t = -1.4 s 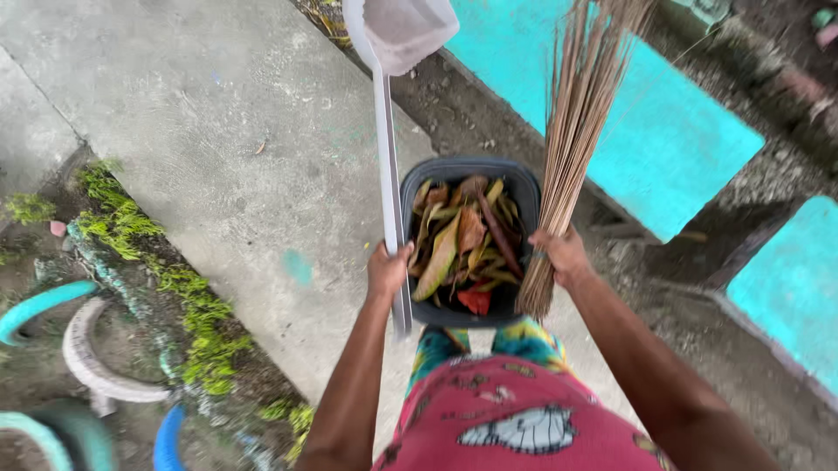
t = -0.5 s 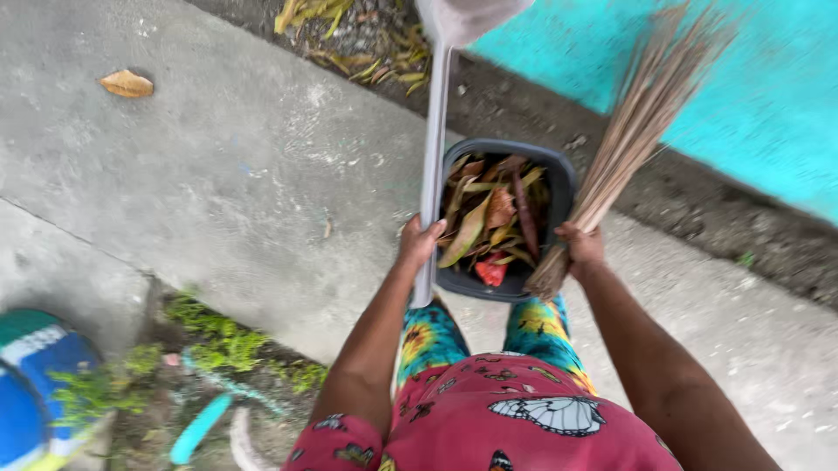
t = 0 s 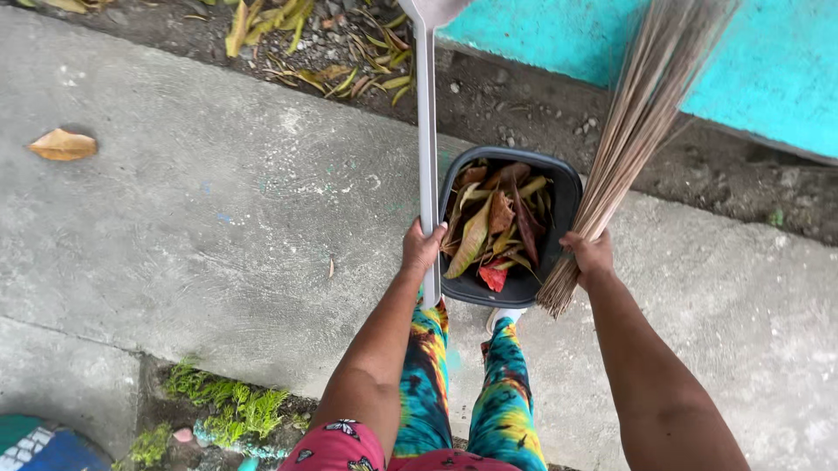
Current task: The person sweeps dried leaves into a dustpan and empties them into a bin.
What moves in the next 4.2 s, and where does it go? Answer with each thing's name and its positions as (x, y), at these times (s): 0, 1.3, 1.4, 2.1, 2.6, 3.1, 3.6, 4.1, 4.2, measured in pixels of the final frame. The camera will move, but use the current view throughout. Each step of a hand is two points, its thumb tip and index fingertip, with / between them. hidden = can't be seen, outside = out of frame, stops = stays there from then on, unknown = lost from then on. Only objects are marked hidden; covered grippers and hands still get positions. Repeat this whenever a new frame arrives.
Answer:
gray long-handled dustpan: (426, 65) (109, 167) (89, 148) outside outside outside outside outside outside
brown stick broom: (626, 150) (345, 268) (337, 230) outside outside outside outside outside outside
left hand: (444, 226)/(434, 222) (211, 358)/(198, 358) (200, 351)/(193, 355) (108, 12)/(116, 25) outside outside outside outside outside
right hand: (566, 241)/(587, 228) (350, 323)/(361, 297) (356, 309)/(371, 272) (223, 53)/(264, 31) outside outside outside outside outside

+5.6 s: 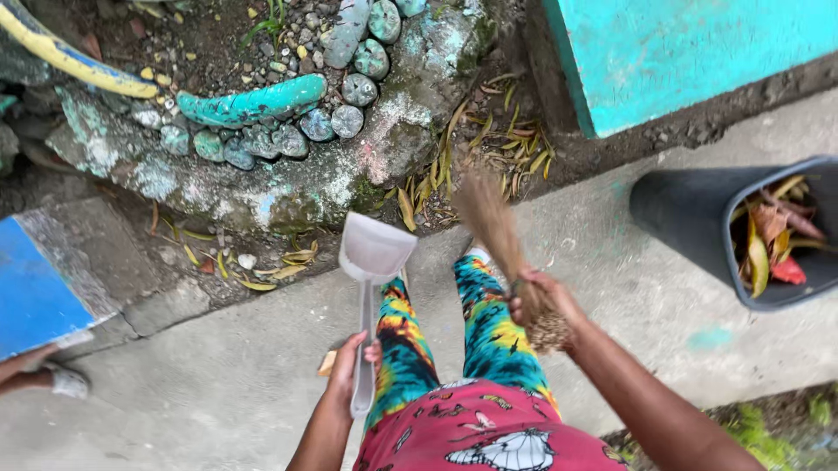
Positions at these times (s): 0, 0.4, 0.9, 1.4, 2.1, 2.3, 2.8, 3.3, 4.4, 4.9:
gray long-handled dustpan: (371, 268) (324, 315) (335, 313) (368, 295) (397, 277) (410, 268) (437, 245) (466, 209) (467, 198) (455, 206)
brown stick broom: (505, 251) (402, 257) (407, 283) (442, 284) (475, 227) (481, 247) (549, 242) (551, 125) (557, 185) (544, 253)
pile of dried yellow leaves: (487, 154) (487, 154) (487, 154) (487, 154) (487, 154) (487, 154) (487, 154) (487, 154) (487, 154) (497, 171)
left hand: (365, 331)/(372, 345) (328, 355)/(333, 363) (326, 353)/(334, 361) (353, 340)/(360, 351) (385, 315)/(389, 328) (395, 313)/(400, 324) (426, 284)/(430, 297) (462, 244)/(469, 256) (469, 234)/(471, 245) (470, 229)/(467, 237)
right hand: (522, 271)/(511, 273) (420, 261)/(417, 274) (424, 297)/(413, 306) (466, 303)/(446, 298) (492, 244)/(471, 241) (500, 280)/(478, 277) (581, 272)/(554, 270) (553, 171)/(568, 140) (558, 238)/(579, 212) (550, 303)/(562, 283)

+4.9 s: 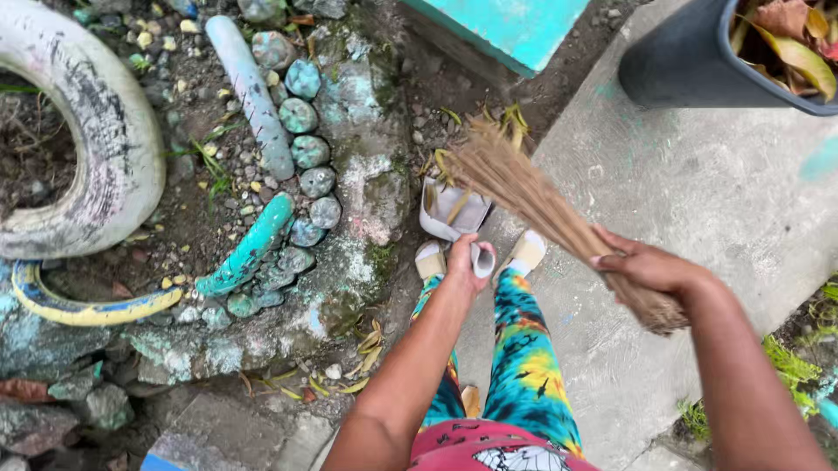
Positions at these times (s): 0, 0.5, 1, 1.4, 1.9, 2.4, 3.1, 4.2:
gray long-handled dustpan: (449, 222) (454, 221) (454, 222) (450, 230) (437, 244) (486, 247) outside outside
brown stick broom: (553, 217) (526, 213) (520, 248) (549, 201) (479, 258) (540, 293) outside outside
pile of dried yellow leaves: (471, 160) (464, 168) (466, 164) (461, 170) (454, 196) (500, 170) outside (769, 24)
left hand: (476, 234)/(480, 242) (483, 251)/(484, 260) (479, 268)/(481, 276) (475, 269)/(479, 277) (470, 272)/(464, 278) (500, 347)/(496, 350) outside outside
right hand: (591, 265)/(593, 232) (539, 251)/(539, 235) (527, 283)/(523, 274) (553, 240)/(560, 216) (486, 307)/(502, 277) (561, 388)/(580, 334) outside outside

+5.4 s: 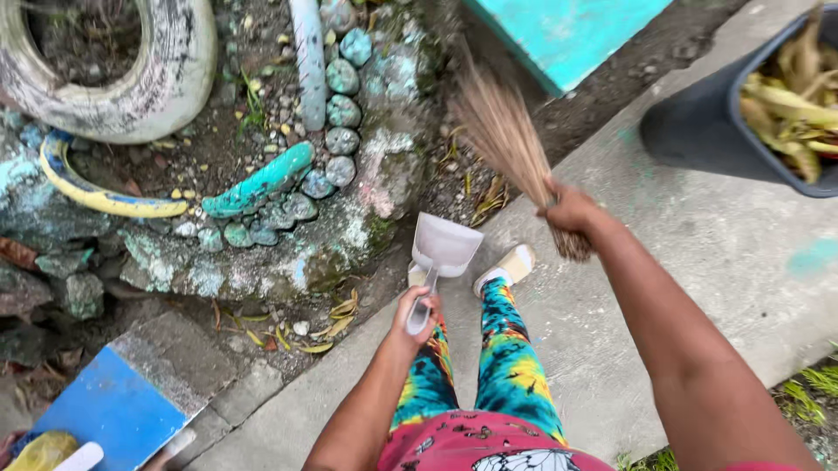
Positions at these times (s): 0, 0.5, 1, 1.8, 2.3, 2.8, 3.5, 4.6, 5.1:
gray long-handled dustpan: (440, 259) (421, 237) (421, 236) (422, 242) (417, 239) (418, 238) (410, 244) (403, 242) (409, 243)
brown stick broom: (520, 157) (485, 238) (469, 210) (530, 222) (521, 247) (499, 207) (493, 281) (463, 297) (459, 236)
left hand: (424, 287)/(429, 291) (429, 251)/(428, 258) (419, 253)/(417, 256) (426, 267)/(427, 272) (438, 271)/(437, 280) (439, 275)/(437, 282) (422, 286)/(422, 292) (403, 272)/(403, 281) (417, 255)/(419, 260)
right hand: (535, 212)/(547, 173) (520, 288)/(516, 249) (520, 253)/(514, 218) (573, 275)/(566, 238) (572, 294)/(558, 251) (543, 241)/(527, 208) (521, 345)/(531, 302) (473, 351)/(487, 318) (472, 283)/(483, 253)

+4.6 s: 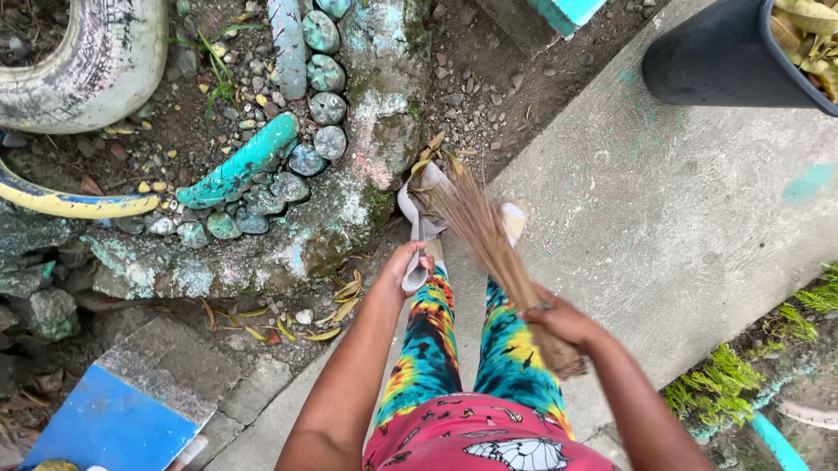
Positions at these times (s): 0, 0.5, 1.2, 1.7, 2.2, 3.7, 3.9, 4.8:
gray long-handled dustpan: (419, 212) (426, 212) (414, 235) (410, 247) (408, 249) (406, 293) (412, 236) (401, 63)
brown stick broom: (499, 262) (481, 198) (478, 268) (478, 283) (478, 266) (612, 368) (630, 357) outside
left hand: (423, 244)/(424, 254) (436, 224)/(438, 230) (427, 254)/(431, 262) (420, 277)/(422, 285) (420, 253)/(422, 258) (372, 453)/(387, 435) (391, 385)/(399, 385) (407, 210)/(412, 221)
right hand: (520, 317)/(526, 281) (502, 246)/(507, 213) (501, 310)/(498, 286) (494, 330)/(500, 297) (487, 319)/(495, 281) outside/(653, 403) (673, 454)/(655, 402) (707, 13)/outside

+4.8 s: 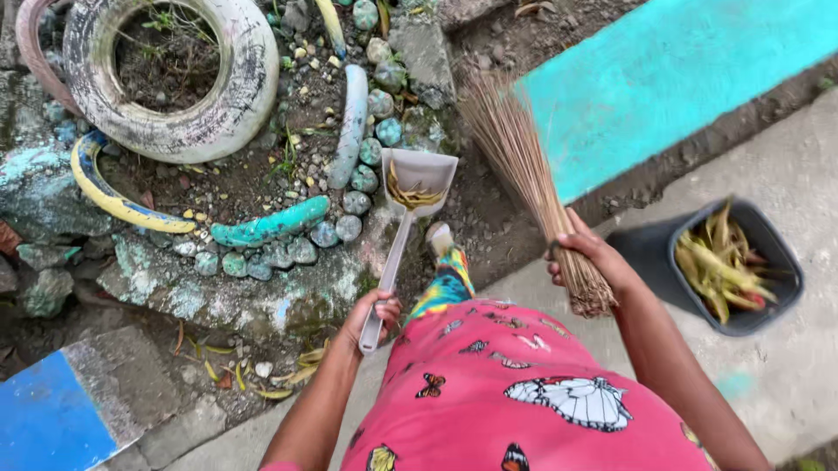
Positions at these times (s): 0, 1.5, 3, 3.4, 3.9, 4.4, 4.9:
gray long-handled dustpan: (412, 208) (423, 140) (392, 156) (392, 109) (415, 61) (410, 73) (415, 96)
brown stick broom: (536, 192) (438, 59) (438, 56) (433, 1) outside outside outside
left hand: (386, 298)/(387, 307) (424, 233)/(425, 241) (376, 262)/(376, 268) (385, 216)/(385, 223) (402, 170)/(408, 170) (404, 173)/(409, 169) (398, 194)/(400, 201)
right hand: (559, 249)/(562, 215) (441, 93)/(453, 86) (444, 133)/(466, 107) (426, 61)/(443, 46) (372, 3)/(397, 7) (461, 11)/(457, 17) (467, 1)/(455, 24)

